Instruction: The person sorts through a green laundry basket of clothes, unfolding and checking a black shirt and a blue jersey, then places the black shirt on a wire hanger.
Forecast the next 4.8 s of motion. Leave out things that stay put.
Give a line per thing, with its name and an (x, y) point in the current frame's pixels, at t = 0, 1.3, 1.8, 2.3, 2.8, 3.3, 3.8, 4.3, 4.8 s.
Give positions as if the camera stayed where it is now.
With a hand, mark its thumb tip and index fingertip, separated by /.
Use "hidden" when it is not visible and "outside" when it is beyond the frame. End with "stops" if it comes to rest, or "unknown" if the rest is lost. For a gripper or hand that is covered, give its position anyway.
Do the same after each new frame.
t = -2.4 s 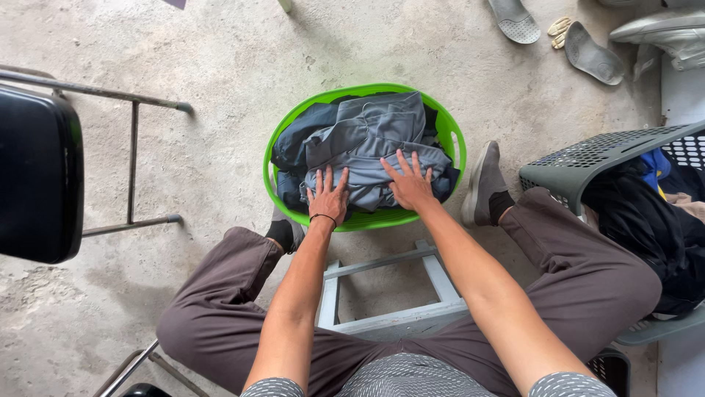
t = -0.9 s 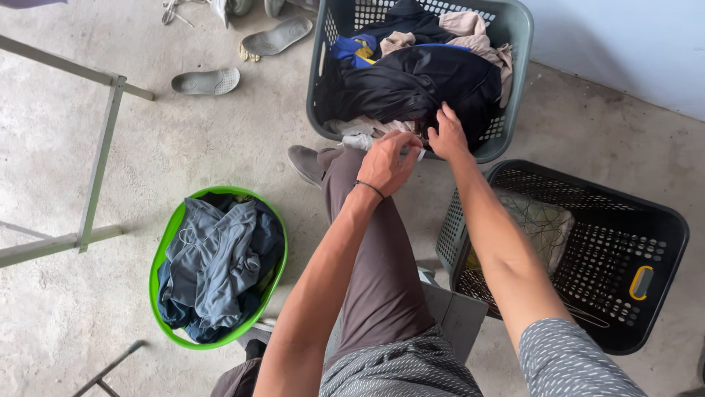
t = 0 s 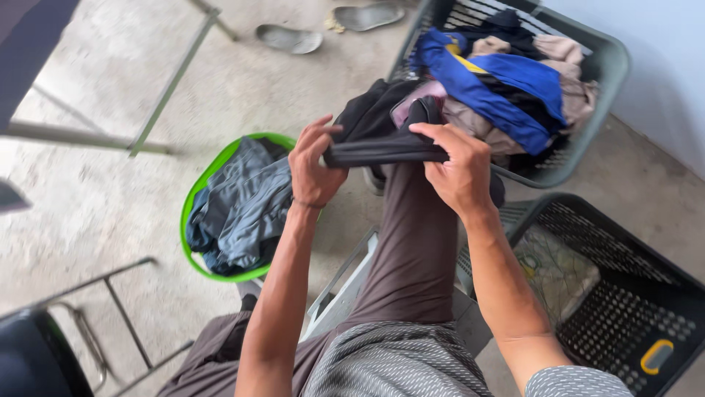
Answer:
black jersey with pink print: (383, 127) (197, 260) (204, 249) (213, 257) (221, 236) (235, 237) (232, 233) (223, 228) (216, 234)
left hand: (341, 155)/(331, 150) (233, 302)/(231, 293) (203, 296)/(182, 286) (270, 304)/(225, 273) (253, 292)/(252, 285) (271, 294)/(264, 286) (253, 270)/(255, 262) (242, 262)/(247, 267) (223, 273)/(230, 271)
right hand: (428, 152)/(415, 126) (269, 309)/(234, 275) (264, 297)/(241, 265) (244, 271)/(243, 272) (259, 249)/(273, 256) (265, 240)/(267, 249) (266, 241)/(261, 248) (248, 253)/(257, 239) (244, 263)/(240, 256)

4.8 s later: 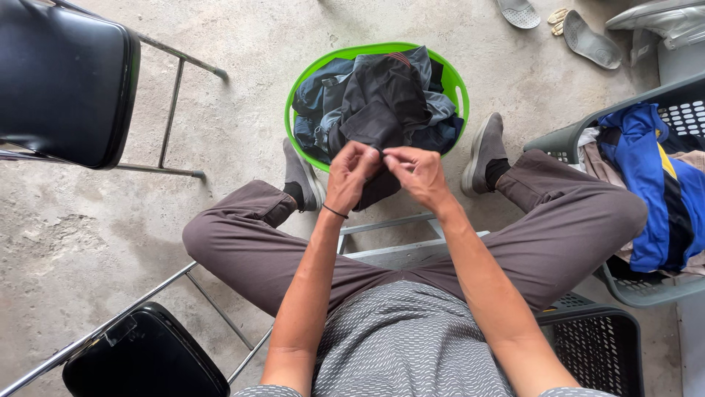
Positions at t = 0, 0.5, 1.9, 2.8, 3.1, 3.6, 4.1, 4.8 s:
black jersey with pink print: (381, 114) (383, 111) (388, 135) (437, 176) (439, 222) (450, 183) (492, 154) (450, 186)
left hand: (369, 150)/(370, 154) (393, 156)/(392, 151) (274, 145)/(273, 140) (382, 275)/(414, 260) (299, 328)/(314, 326) (394, 187)/(384, 155) (446, 254)/(439, 239) (420, 150)/(412, 133)
right hand: (390, 158)/(388, 150) (406, 156)/(400, 151) (515, 125)/(511, 121) (425, 156)/(414, 147) (463, 130)/(443, 116) (452, 135)/(423, 118) (487, 137)/(450, 120) (460, 182)/(413, 179)

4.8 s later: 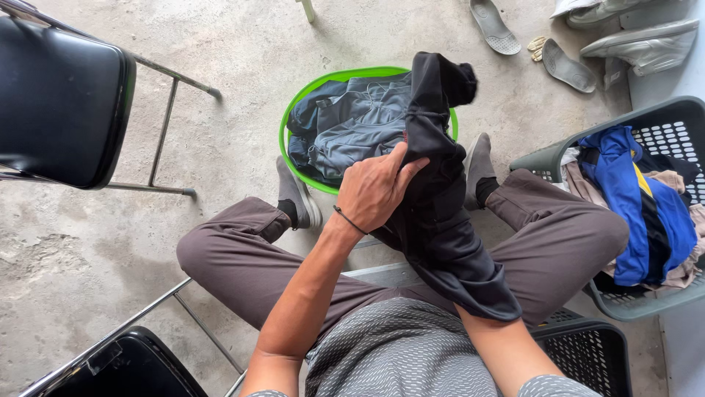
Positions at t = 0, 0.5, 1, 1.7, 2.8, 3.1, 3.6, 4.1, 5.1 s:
black jersey with pink print: (443, 198) (433, 188) (426, 190) (429, 187) (364, 150) (361, 163) (442, 167) (473, 157) (452, 181)
left hand: (416, 163)/(407, 148) (429, 200)/(411, 208) (375, 182)/(358, 177) (357, 171)/(352, 169) (269, 94)/(276, 96) (468, 193)/(442, 187) (404, 213)/(413, 199) (413, 186)/(412, 167) (484, 285)/(470, 247)
right hand: (451, 196)/(406, 193) (477, 157)/(420, 152) (460, 152)/(407, 174) (432, 123)/(441, 118) (509, 90)/(539, 64) (459, 172)/(417, 135) (524, 125)/(474, 117) (530, 118)/(484, 106) (465, 155)/(433, 139)

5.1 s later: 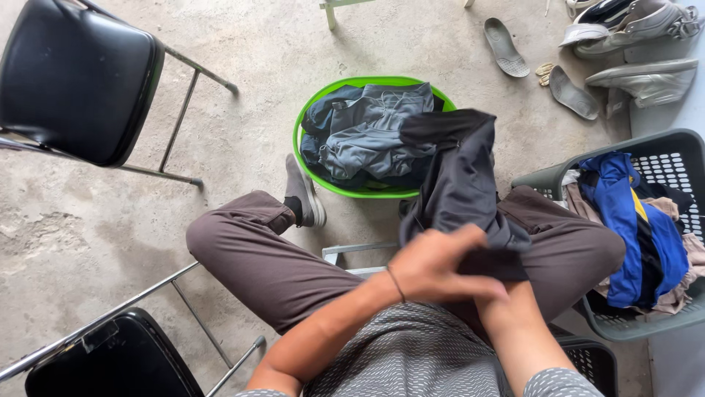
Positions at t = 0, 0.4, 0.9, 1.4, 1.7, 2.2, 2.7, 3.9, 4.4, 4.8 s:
black jersey with pink print: (463, 187) (462, 170) (454, 201) (449, 212) (459, 209) (420, 184) (354, 160) (380, 161) (426, 177) (431, 160)
left hand: (492, 286)/(478, 250) (442, 159)/(427, 164) (455, 255)/(438, 259) (475, 311)/(455, 310) (459, 308)/(447, 295) (387, 196)/(384, 182) (184, 107)/(194, 112) (363, 205)/(370, 153) (366, 209)/(373, 189) (359, 160)/(374, 167)
right hand: (474, 164)/(444, 148) (463, 173)/(438, 156) (465, 164)/(444, 144) (449, 161)/(432, 142) (450, 158)/(435, 140) (399, 171)/(387, 157) (508, 184)/(494, 170) (393, 185)/(406, 108) (483, 184)/(484, 182) (514, 160)/(507, 141)

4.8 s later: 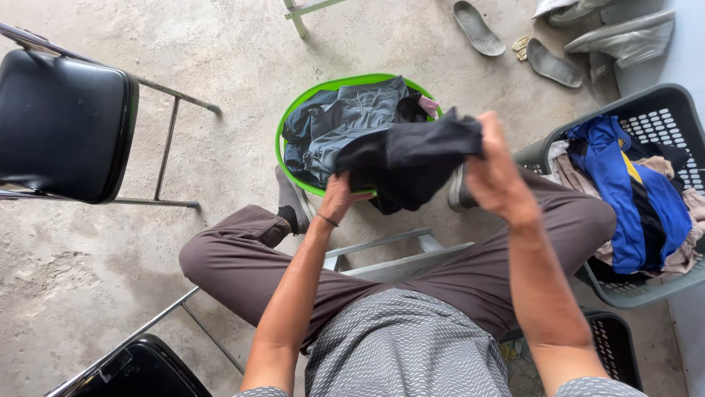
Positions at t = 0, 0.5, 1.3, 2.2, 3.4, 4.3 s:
black jersey with pink print: (408, 157) (354, 129) (289, 134) (364, 149) (352, 157) (341, 150)
left hand: (342, 165)/(359, 169) (338, 118)/(343, 101) (130, 97)/(121, 96) (359, 187)/(366, 174) (279, 185)/(267, 160) (230, 146)/(240, 128)
right hand: (479, 147)/(471, 128) (441, 165)/(434, 145) (496, 157)/(485, 142) (421, 138)/(421, 134) (426, 176)/(439, 144) (461, 114)/(454, 111)

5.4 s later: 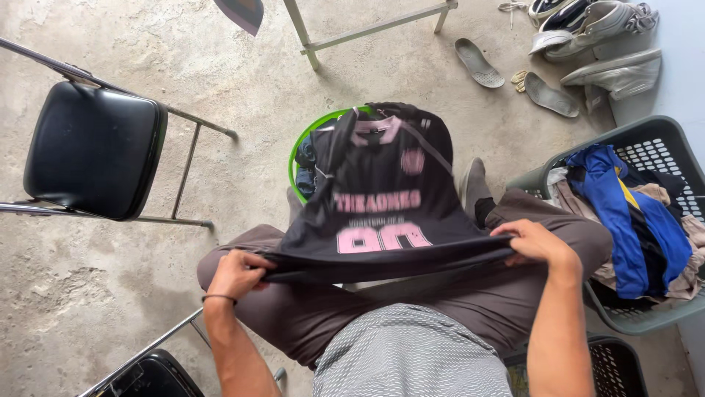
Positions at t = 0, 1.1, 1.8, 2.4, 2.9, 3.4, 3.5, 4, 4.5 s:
black jersey with pink print: (377, 198) (371, 171) (378, 142) (500, 211) stops
thin wire hanger: hidden hidden hidden hidden (473, 381) (475, 381) (480, 379) (498, 383) (521, 381)
left hand: (258, 272)/(270, 263) (282, 222)/(288, 213) (320, 197)/(326, 184) (470, 176)/(478, 172) (552, 345)/(557, 347) (479, 340)/(481, 339) (473, 345)/(476, 344) (473, 348)/(474, 347) (509, 342)/(496, 341)
right hand: (516, 246)/(489, 236) (464, 211)/(451, 198) (418, 197)/(417, 186) (589, 305)/(586, 300) (478, 396)/(492, 386) (451, 385)/(463, 377) (455, 385)/(470, 376) (520, 389)/(492, 384) (510, 361)/(498, 369)

